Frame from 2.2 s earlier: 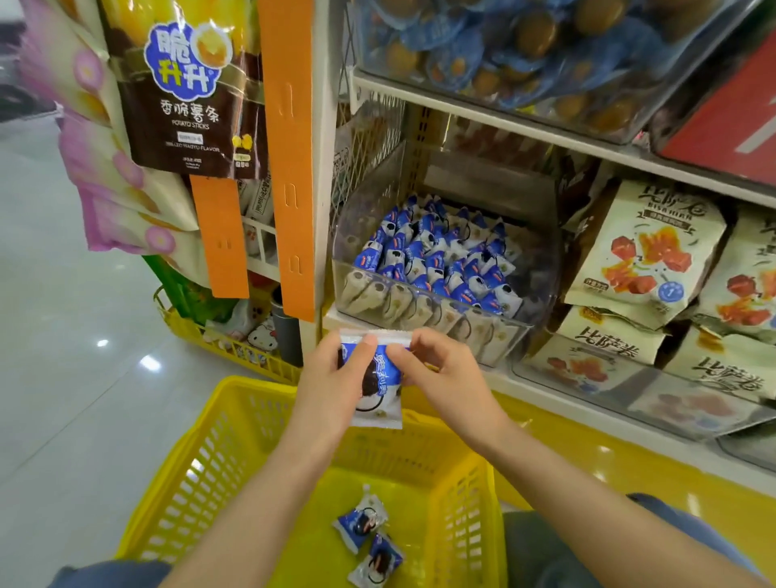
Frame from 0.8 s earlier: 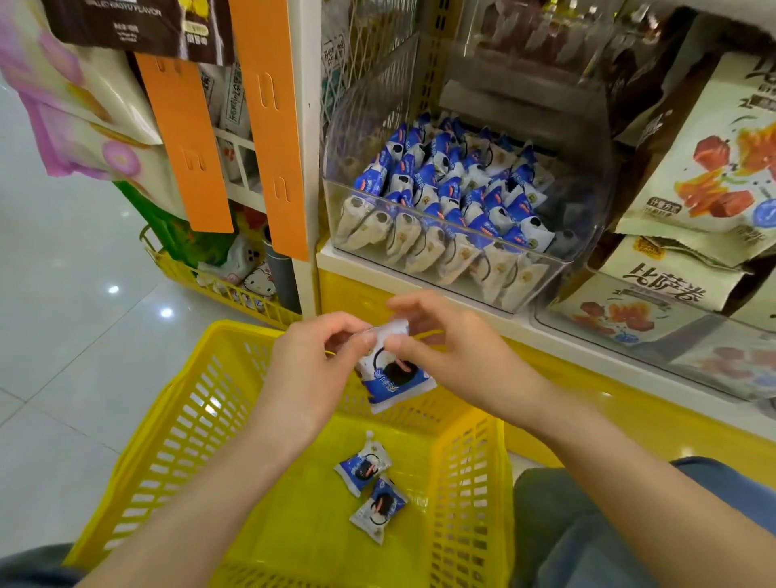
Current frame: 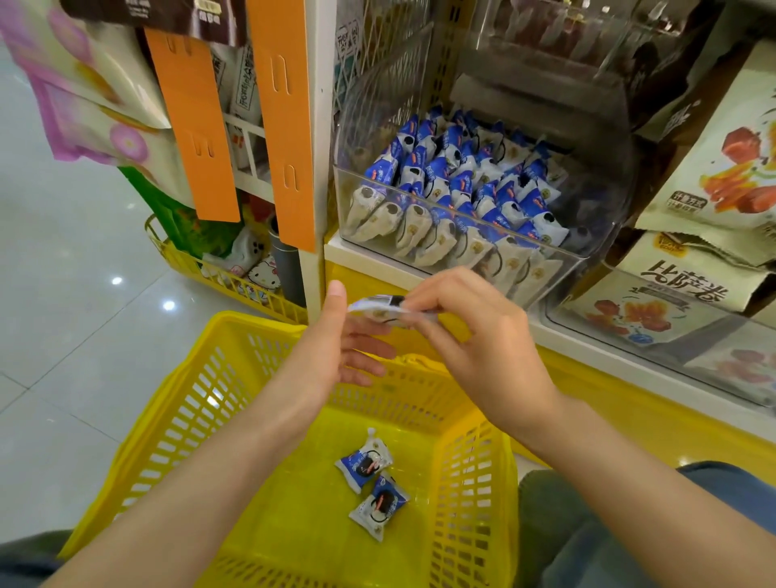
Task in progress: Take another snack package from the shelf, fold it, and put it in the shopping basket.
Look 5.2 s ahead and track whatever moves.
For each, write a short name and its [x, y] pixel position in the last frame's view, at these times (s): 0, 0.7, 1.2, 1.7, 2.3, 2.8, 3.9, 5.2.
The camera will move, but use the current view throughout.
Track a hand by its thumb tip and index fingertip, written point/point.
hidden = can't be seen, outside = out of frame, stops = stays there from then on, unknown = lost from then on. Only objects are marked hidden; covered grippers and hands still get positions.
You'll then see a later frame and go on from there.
blue and white Oreo packet: [388, 310] [395, 320] [393, 336] [388, 333] [393, 318] [364, 309] [377, 154] [346, 130]
left hand: [339, 278]/[398, 334] [390, 321]/[378, 283] [386, 321]/[384, 315] [367, 303]/[369, 312] [371, 317]/[382, 274] [373, 299]/[363, 275] [371, 155]/[367, 140] [329, 123]/[365, 124]
right hand: [405, 309]/[402, 307] [410, 305]/[397, 308] [393, 320]/[410, 332] [390, 314]/[377, 296] [384, 317]/[372, 305] [346, 357]/[366, 270] [466, 68]/[459, 79] [417, 146]/[420, 162]

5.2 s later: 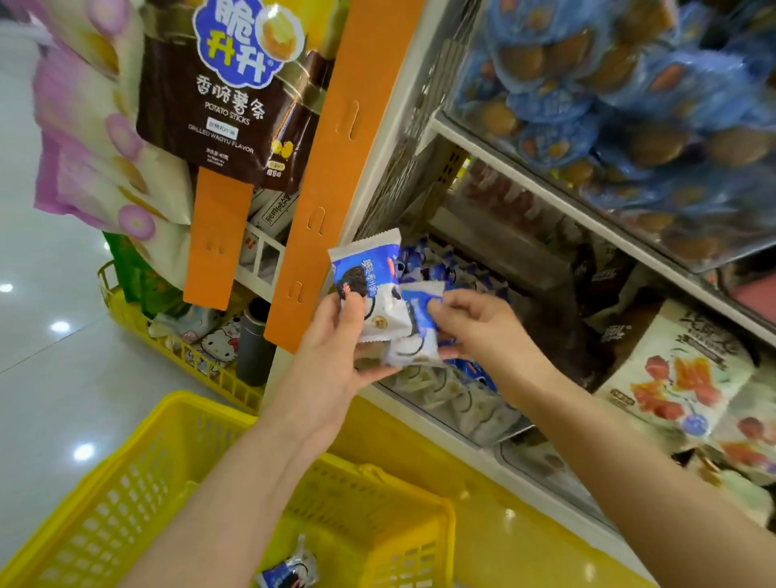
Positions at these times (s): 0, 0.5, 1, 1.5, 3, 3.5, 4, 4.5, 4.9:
blue and white Oreo packet: [370, 286] [386, 312] [463, 230] [436, 251] stops
blue and white Oreo packet: [416, 324] [397, 381] [383, 307] [392, 298] [405, 331] [390, 335] [416, 339] [418, 331] [412, 330]
left hand: [366, 293]/[386, 285] [404, 338]/[387, 300] [394, 311]/[377, 284] [398, 302]/[393, 281] [392, 321]/[381, 303] [395, 326]/[391, 305] [421, 356]/[430, 326] [399, 334]/[401, 305] [423, 368]/[400, 286]
right hand: [423, 305]/[425, 321] [393, 318]/[393, 320] [463, 234]/[471, 233] [436, 255]/[446, 256] [434, 332]/[426, 323] [436, 363]/[411, 351] [452, 332]/[448, 317] [438, 340]/[445, 335] [416, 300]/[418, 301]

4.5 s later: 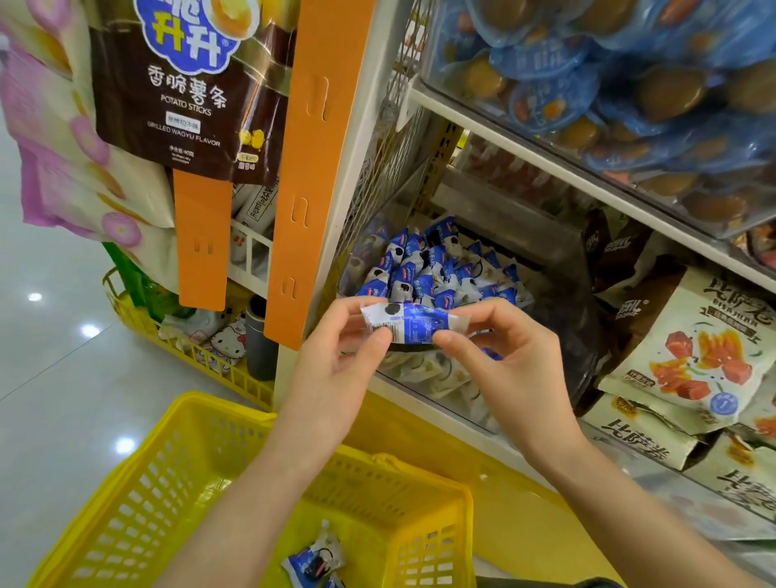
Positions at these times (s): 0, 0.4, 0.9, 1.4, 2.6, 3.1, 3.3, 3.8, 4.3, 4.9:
blue and white Oreo packet: [412, 324] [408, 322] [358, 277] [364, 270] [380, 313] [477, 225] [473, 239] hidden hidden hidden
blue and white Oreo packet: hidden hidden hidden hidden [441, 237] [391, 309] [393, 306] [391, 305] [390, 300] [403, 312]
left hand: [393, 328]/[394, 297] [422, 361]/[391, 277] [360, 281]/[368, 261] [373, 281]/[377, 258] [389, 322]/[375, 286] [399, 322]/[382, 284] [398, 318]/[380, 279] [395, 319]/[379, 277] [395, 307]/[381, 269] [381, 316]/[379, 296]
right hand: [435, 332]/[441, 327] [410, 290]/[413, 291] [469, 234]/[466, 233] [481, 231]/[484, 241] [445, 244]/[440, 252] [477, 227]/[487, 227] [466, 241]/[472, 239] [449, 232]/[468, 249] [449, 208]/[446, 224] [414, 334]/[415, 308]

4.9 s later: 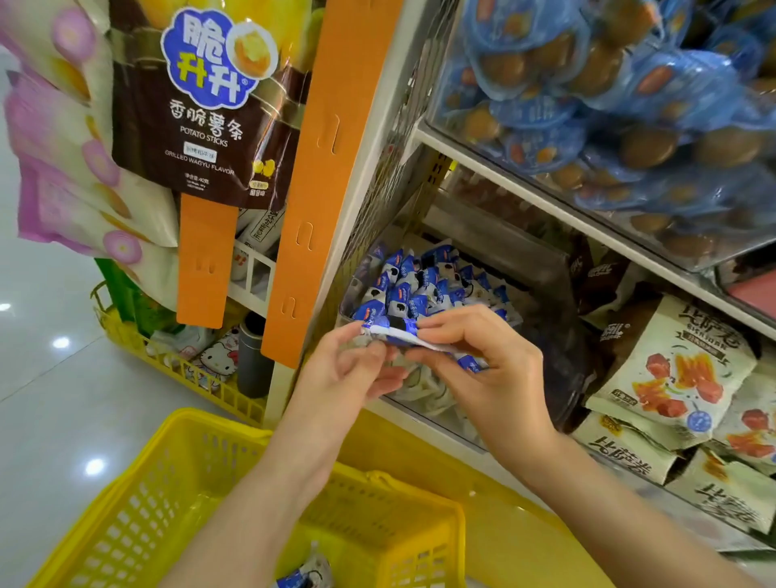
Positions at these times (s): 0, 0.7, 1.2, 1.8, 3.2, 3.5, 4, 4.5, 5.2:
blue and white Oreo packet: [404, 335] [403, 351] [422, 356] [396, 349] [370, 314] [368, 322] [399, 300] [493, 259] [467, 270]
blue and white Oreo packet: hidden hidden hidden hidden [475, 257] [423, 324] [389, 363] [372, 345] [373, 337]
left hand: [383, 338]/[379, 318] [389, 346]/[382, 298] [416, 372]/[416, 341] [375, 325]/[396, 337] [367, 314]/[376, 304] [389, 327]/[391, 313] [409, 348]/[394, 312] [389, 323]/[385, 303] [386, 318]/[382, 299]
right hand: [414, 355]/[416, 332] [417, 326]/[408, 321] [424, 349]/[405, 342] [400, 372]/[398, 339] [493, 245]/[489, 248] [439, 310]/[436, 314] [410, 323]/[393, 333] [493, 251]/[499, 259] [459, 271]/[469, 271]

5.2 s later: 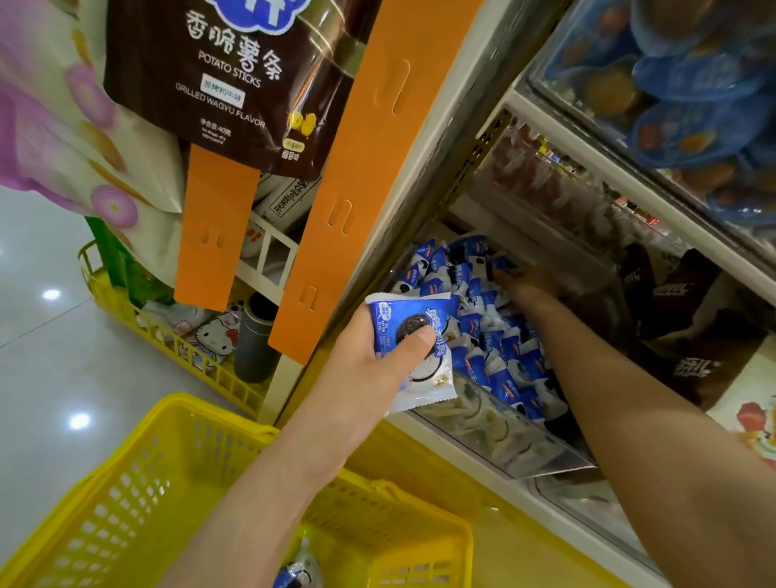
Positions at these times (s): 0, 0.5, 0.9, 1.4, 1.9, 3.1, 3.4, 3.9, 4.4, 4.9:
blue and white Oreo packet: [413, 348] [414, 350] [439, 376] [470, 337] [454, 350] [424, 324] [411, 324] [419, 327] [448, 300] [548, 277]
blue and white Oreo packet: hidden hidden hidden hidden hidden hidden [522, 285] [486, 304] [420, 368] [417, 349]
left hand: [432, 327]/[426, 302] [418, 318]/[421, 301] [448, 359]/[449, 324] [439, 354]/[442, 338] [446, 351]/[445, 322] [428, 319]/[426, 304] [407, 297]/[417, 307] [458, 339]/[429, 301] [442, 334]/[428, 323] [423, 325]/[421, 300]
right hand: [493, 270]/[501, 270] [496, 241]/[487, 251] [457, 327]/[451, 335] [531, 330]/[527, 337] [488, 389]/[486, 352] [512, 293]/[519, 293] [519, 289]/[529, 293] [499, 299]/[478, 322] [467, 317]/[446, 308] [560, 266]/[565, 273]

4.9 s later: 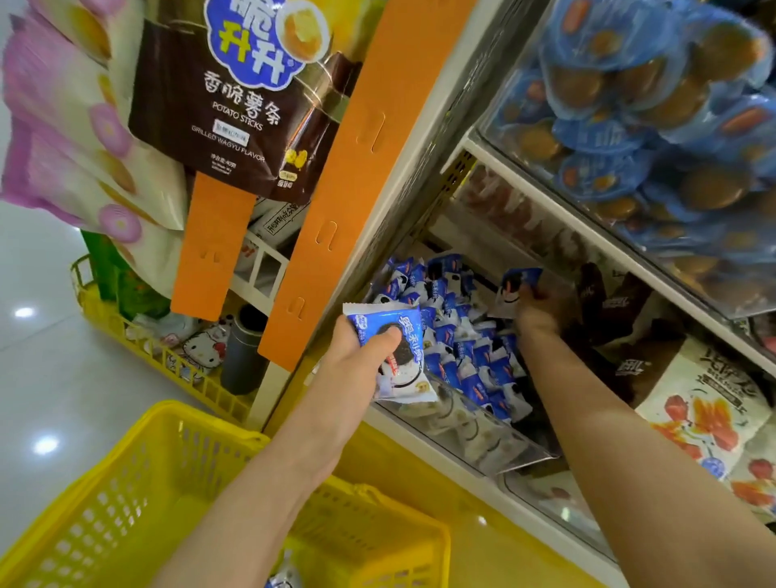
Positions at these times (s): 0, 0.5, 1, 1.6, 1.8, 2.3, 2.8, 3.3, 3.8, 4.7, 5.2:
blue and white Oreo packet: [515, 292] [488, 300] hidden hidden hidden hidden hidden hidden hidden hidden hidden
blue and white Oreo packet: [393, 352] [403, 337] [401, 336] [407, 384] [392, 411] [413, 384] [417, 416] [423, 409] [431, 362] [413, 316] [404, 320]
left hand: [397, 330]/[397, 309] [404, 322]/[402, 298] [399, 327]/[398, 296] [397, 341]/[405, 343] [386, 341]/[390, 374] [421, 404]/[399, 376] [401, 418]/[423, 398] [417, 408]/[435, 384] [437, 374]/[438, 348] [416, 315]/[418, 299] [404, 318]/[407, 309]
right hand: [525, 282]/[531, 288] [486, 294]/[490, 302] [472, 255]/[450, 267] [419, 348]/[413, 359] [404, 376]/[403, 382] [447, 375]/[441, 379] [412, 423]/[419, 386] [429, 425]/[439, 396] [489, 313]/[470, 302] [486, 302]/[499, 309] [519, 249]/[516, 247]

